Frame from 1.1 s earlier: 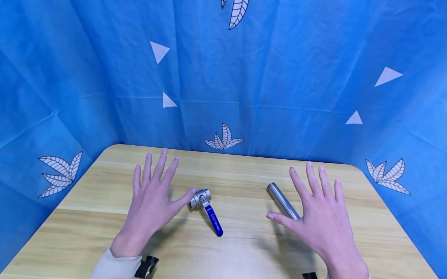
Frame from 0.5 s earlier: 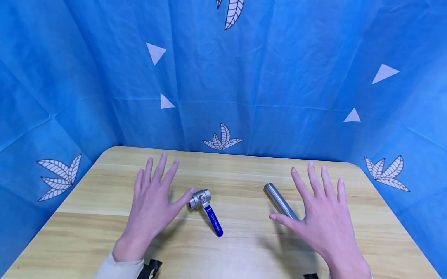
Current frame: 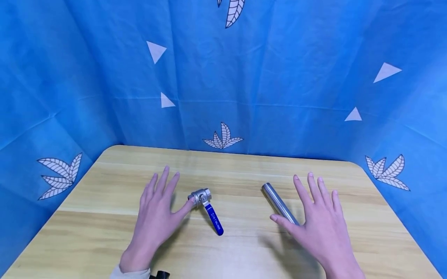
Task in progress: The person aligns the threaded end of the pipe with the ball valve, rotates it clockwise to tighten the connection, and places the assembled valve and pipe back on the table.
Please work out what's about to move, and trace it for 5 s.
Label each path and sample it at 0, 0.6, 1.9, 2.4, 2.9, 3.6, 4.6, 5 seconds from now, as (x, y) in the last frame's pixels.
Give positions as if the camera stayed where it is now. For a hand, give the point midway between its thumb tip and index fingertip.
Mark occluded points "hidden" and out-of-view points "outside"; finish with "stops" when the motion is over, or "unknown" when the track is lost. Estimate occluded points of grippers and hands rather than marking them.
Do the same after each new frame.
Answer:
steel ball valve with blue handle: (203, 199) (203, 199) (203, 200) (202, 201) (202, 200) (202, 199) (205, 203) (214, 208)
threaded steel pipe: (281, 206) (281, 206) (277, 206) (277, 206) (277, 207) (276, 207) (263, 211) (257, 214)
left hand: (183, 188) (201, 197) (197, 201) (196, 200) (196, 199) (195, 198) (199, 200) (210, 205)
right hand: (281, 196) (283, 196) (276, 212) (277, 212) (279, 215) (279, 214) (274, 214) (268, 215)

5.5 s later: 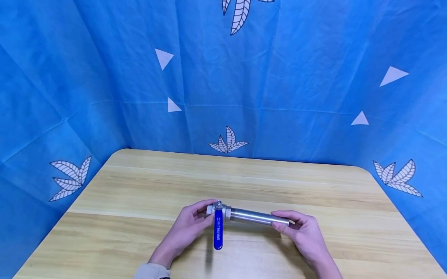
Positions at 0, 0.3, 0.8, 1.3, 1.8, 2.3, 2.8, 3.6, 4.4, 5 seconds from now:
right hand: (271, 221) (270, 220) (268, 216) (266, 215) (266, 212) (268, 209) (267, 208) (268, 219) stops

